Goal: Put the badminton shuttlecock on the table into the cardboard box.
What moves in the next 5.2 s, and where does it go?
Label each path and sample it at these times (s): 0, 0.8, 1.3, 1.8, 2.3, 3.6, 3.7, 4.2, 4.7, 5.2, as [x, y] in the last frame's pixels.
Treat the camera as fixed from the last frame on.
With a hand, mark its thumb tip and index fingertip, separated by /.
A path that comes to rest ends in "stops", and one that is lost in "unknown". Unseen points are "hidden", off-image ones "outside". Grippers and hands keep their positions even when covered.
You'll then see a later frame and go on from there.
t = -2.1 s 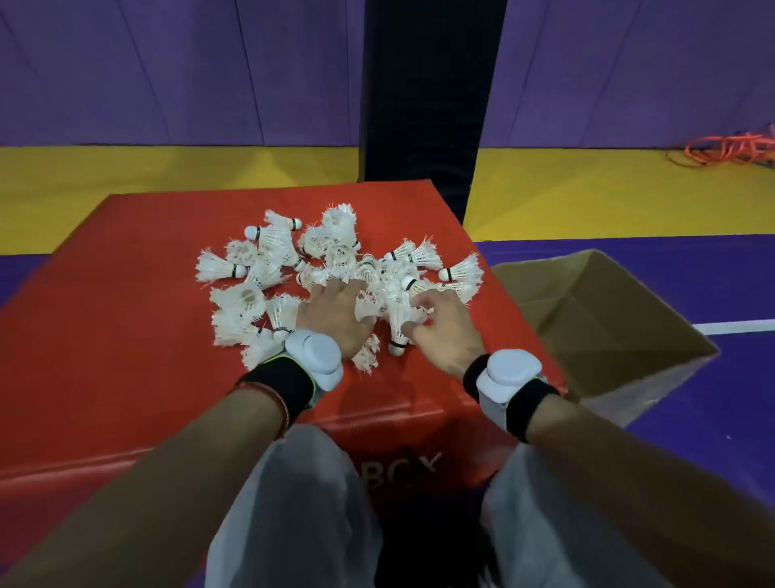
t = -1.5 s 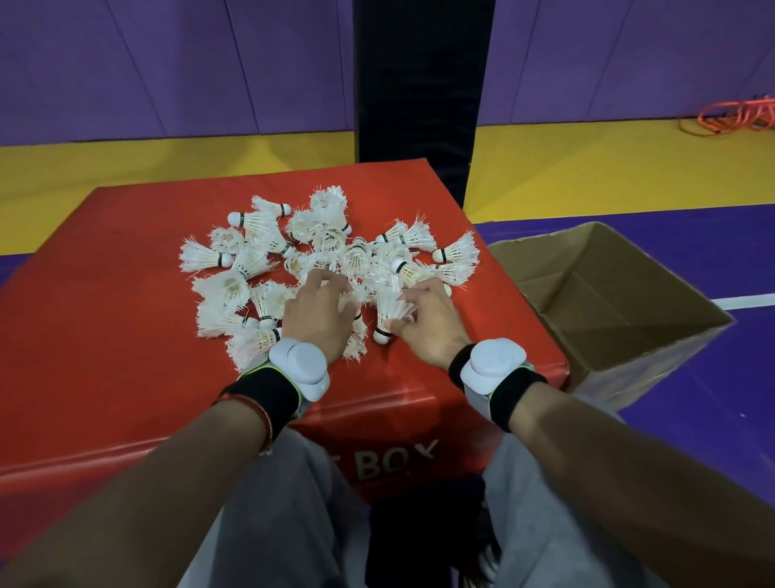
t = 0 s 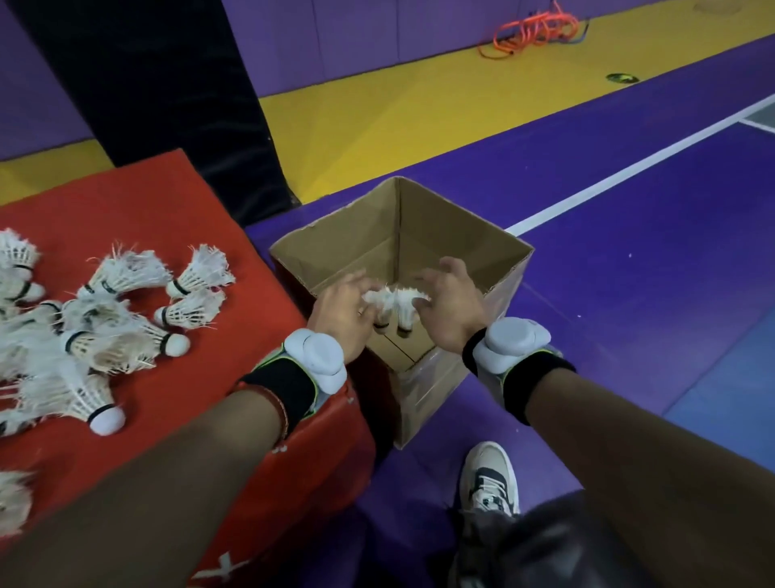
open cardboard box: [402, 291] [404, 305] [411, 315] [399, 311] [408, 308] [444, 388] [427, 380] stops
white shuttlecock: hidden hidden hidden hidden hidden hidden hidden hidden [7, 404] [217, 301]
white shuttlecock: [191, 310] [191, 310] [191, 310] [191, 310] [191, 310] [191, 310] [191, 310] [181, 365] [173, 367] [307, 315]
left hand: [376, 307]/[381, 288] [366, 371]/[361, 383] [362, 378]/[351, 391] [367, 384]/[358, 389] [373, 410]/[357, 403] [107, 414]/[120, 385] [61, 419]/[70, 379] [77, 442]/[72, 396] [9, 404]/outside [190, 285]/[196, 294]
right hand: [418, 300]/[412, 279] [421, 376]/[408, 373] [411, 385]/[400, 381] [415, 378]/[402, 375] [414, 397]/[395, 394] [278, 354]/[284, 369] [217, 366]/[213, 373] [168, 407]/[147, 363] [171, 377]/[139, 368] [313, 329]/[295, 313]

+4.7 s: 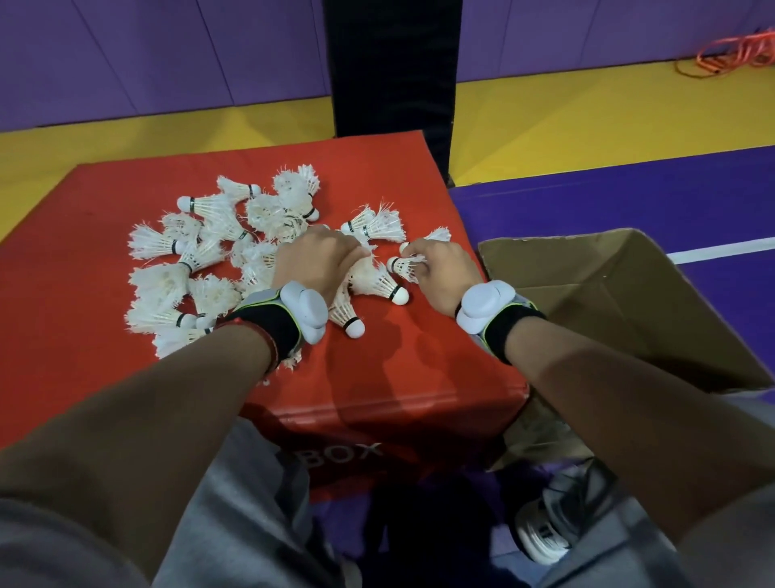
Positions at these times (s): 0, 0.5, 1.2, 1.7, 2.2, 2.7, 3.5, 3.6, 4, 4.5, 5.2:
white shuttlecock: [361, 246] [496, 219] [570, 311] hidden hidden hidden hidden hidden hidden hidden hidden
white shuttlecock: [406, 267] [506, 258] [585, 324] hidden hidden hidden hidden hidden hidden hidden hidden
white shuttlecock: [345, 315] [345, 315] [345, 315] [345, 315] [345, 315] [315, 327] [344, 331] [345, 331] [344, 329] [344, 296] [456, 264]
white shuttlecock: [379, 281] [379, 281] [379, 281] [379, 281] [379, 281] [366, 277] [387, 277] [390, 279] [396, 288] [407, 279] [520, 268]
left hand: [367, 245]/[342, 264] [490, 202]/[481, 211] [557, 284]/[556, 272] [457, 266]/[469, 248] [338, 280]/[346, 261] [318, 336]/[324, 299] [339, 308]/[337, 313] [343, 308]/[345, 312] [319, 322]/[337, 309] [329, 284]/[326, 291] [437, 259]/[425, 253]
right hand: [425, 266]/[405, 256] [531, 261]/[517, 248] [613, 306]/[590, 281] [527, 290]/[501, 274] [405, 296]/[388, 274] [377, 299]/[380, 261] [391, 292]/[398, 260] [394, 294]/[401, 262] [399, 304]/[406, 271] [407, 295]/[417, 265] [517, 285]/[524, 260]

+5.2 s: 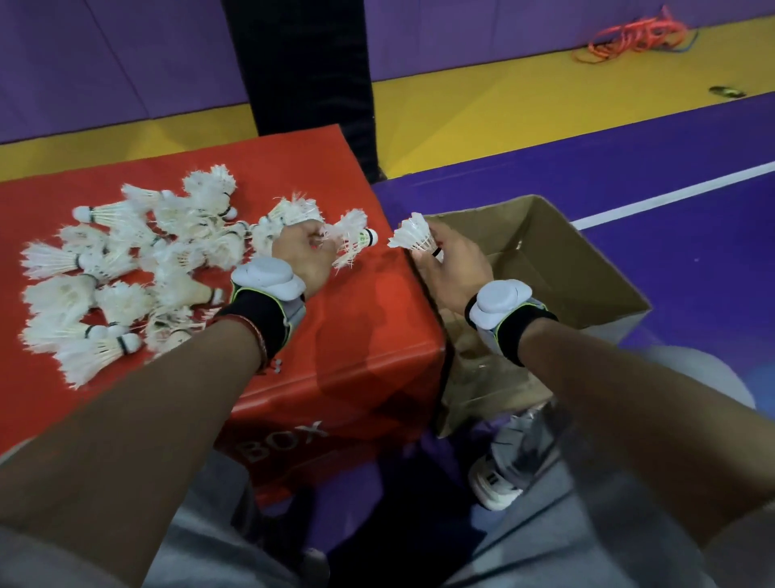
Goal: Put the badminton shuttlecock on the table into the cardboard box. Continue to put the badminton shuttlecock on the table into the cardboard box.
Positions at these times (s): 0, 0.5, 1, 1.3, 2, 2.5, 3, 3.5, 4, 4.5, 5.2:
white shuttlecock: [351, 236] [455, 243] hidden hidden hidden hidden hidden hidden hidden hidden hidden
white shuttlecock: [415, 235] [499, 248] hidden hidden hidden hidden hidden hidden hidden hidden hidden
white shuttlecock with red band: hidden [194, 334] [194, 334] [194, 334] [240, 324] [241, 324] [268, 303] [360, 272] [442, 262] hidden hidden
white shuttlecock: [247, 269] [247, 269] [247, 269] [247, 269] [247, 269] [254, 278] [290, 262] [419, 242] [508, 256] hidden hidden
left hand: [337, 236]/[327, 232] [436, 243]/[433, 233] [408, 244]/[413, 227] [336, 248]/[349, 230] [225, 310]/[214, 291] [226, 340]/[209, 321] [258, 316]/[248, 300] [368, 284]/[362, 269] [462, 269]/[461, 250] [429, 269]/[424, 238] [250, 300]/[246, 269]
right hand: [414, 251]/[419, 227] [501, 261]/[508, 238] [478, 269]/[491, 245] [415, 257]/[421, 238] [273, 277]/[268, 246] [269, 287]/[262, 260] [300, 273]/[300, 247] [421, 256]/[423, 233] [506, 272]/[514, 249] [484, 283]/[487, 253] [349, 285]/[338, 263]

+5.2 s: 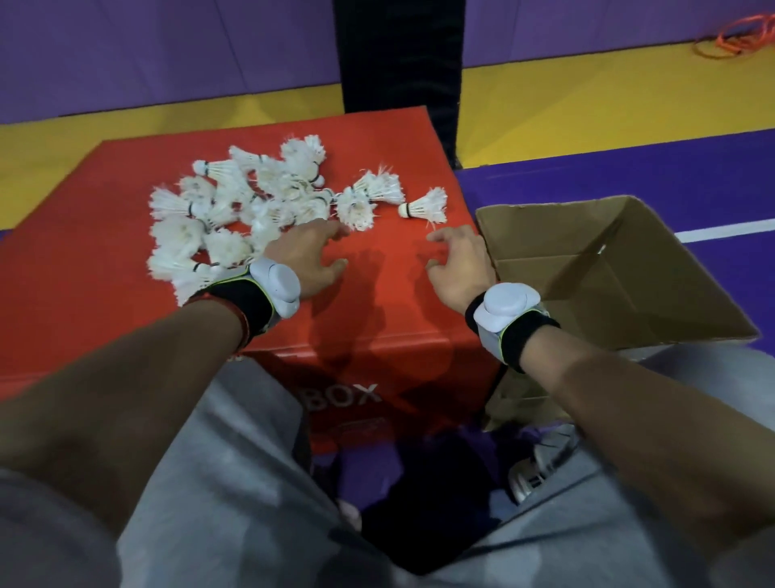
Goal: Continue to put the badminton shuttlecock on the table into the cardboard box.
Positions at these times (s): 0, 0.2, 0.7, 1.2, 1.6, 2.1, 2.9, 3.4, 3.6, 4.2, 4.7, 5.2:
white shuttlecock: [282, 289] [282, 289] [249, 297] [243, 303] [233, 283] [272, 251] [495, 246] [558, 301] hidden hidden hidden hidden
white shuttlecock: [282, 247] [282, 247] [282, 247] [277, 252] [285, 258] [329, 231] [561, 233] [574, 304] hidden hidden hidden hidden
left hand: [348, 259]/[348, 231] [305, 276]/[303, 250] [277, 308]/[262, 279] [259, 314]/[256, 280] [217, 278]/[236, 258] [246, 243]/[267, 230] [479, 240]/[490, 233] [546, 247]/[542, 234] [517, 244]/[515, 234] [384, 234]/[389, 223] [273, 263]/[265, 251] [243, 269]/[252, 258]
right hand: [438, 260]/[431, 237] [393, 265]/[383, 244] [320, 271]/[311, 246] [285, 270]/[285, 229] [297, 270]/[292, 243] [338, 246]/[342, 211] [563, 253]/[580, 232] [597, 272]/[610, 249] [581, 270]/[587, 251] [460, 244]/[456, 225] [357, 253]/[347, 238] [306, 260]/[297, 244]

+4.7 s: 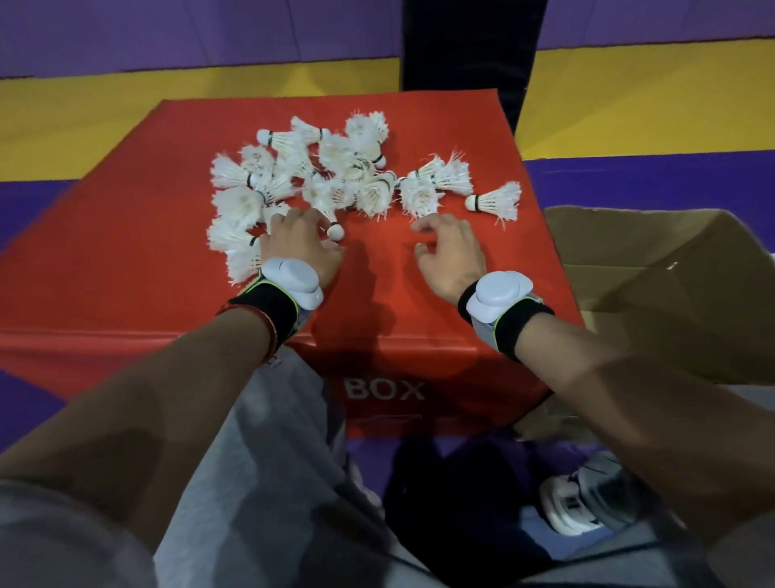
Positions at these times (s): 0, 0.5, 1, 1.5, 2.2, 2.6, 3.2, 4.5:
white shuttlecock: [322, 256] [321, 258] [306, 259] [318, 254] [402, 233] [509, 235] [653, 275] hidden
white shuttlecock: [329, 225] [329, 225] [329, 218] [344, 227] [446, 213] [568, 227] [661, 304] hidden
left hand: [335, 245]/[327, 232] [303, 249]/[312, 238] [279, 245]/[297, 234] [301, 239]/[313, 232] [385, 217]/[398, 213] [495, 215]/[507, 212] [635, 264]/[647, 245] [384, 211]/[384, 184]
right hand: [423, 244]/[414, 227] [368, 245]/[360, 228] [318, 233]/[341, 229] [352, 242]/[359, 236] [469, 230]/[466, 212] [582, 252]/[583, 236] [690, 305]/[695, 296] [487, 225]/[481, 204]

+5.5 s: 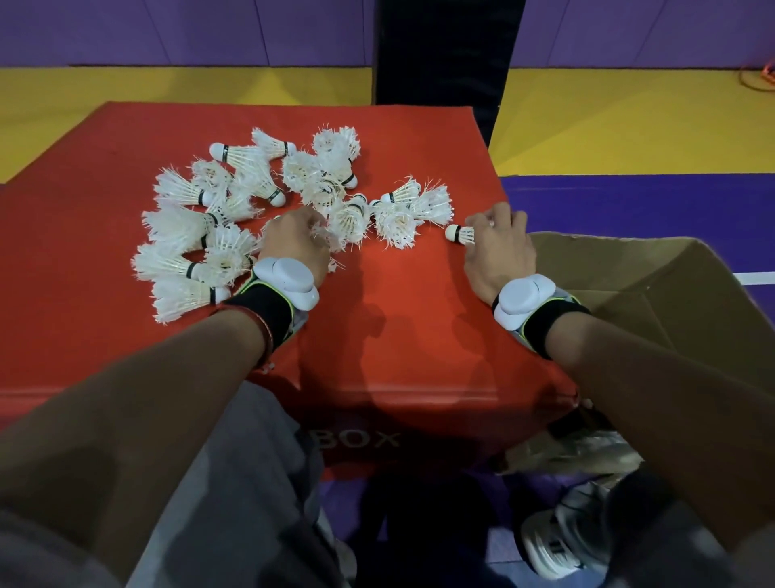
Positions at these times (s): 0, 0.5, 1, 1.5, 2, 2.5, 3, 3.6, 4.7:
white shuttlecock: [325, 239] [328, 272] [457, 268] [597, 295] hidden hidden hidden hidden hidden
white shuttlecock: [461, 234] [469, 261] [556, 284] [658, 330] hidden hidden hidden hidden hidden
white shuttlecock: [396, 224] [396, 224] [396, 224] [396, 224] [396, 224] [396, 224] [396, 224] [396, 224] [435, 238]
white shuttlecock: [432, 206] [432, 206] [432, 206] [432, 206] [432, 206] [432, 206] [432, 206] [429, 206] [476, 255]
left hand: [313, 234]/[318, 219] [316, 264]/[309, 267] [445, 258]/[435, 231] [593, 280]/[571, 269] [581, 271]/[575, 262] [427, 247]/[439, 237] [382, 232]/[372, 212] [388, 223]/[372, 210] [414, 228]/[414, 217]
right hand: [480, 250]/[477, 231] [490, 273]/[486, 255] [568, 296]/[576, 282] [672, 344]/[689, 329] [647, 343]/[653, 318] [539, 287]/[531, 265] [462, 222]/[466, 207] [425, 211]/[448, 186] [485, 256]/[508, 270]

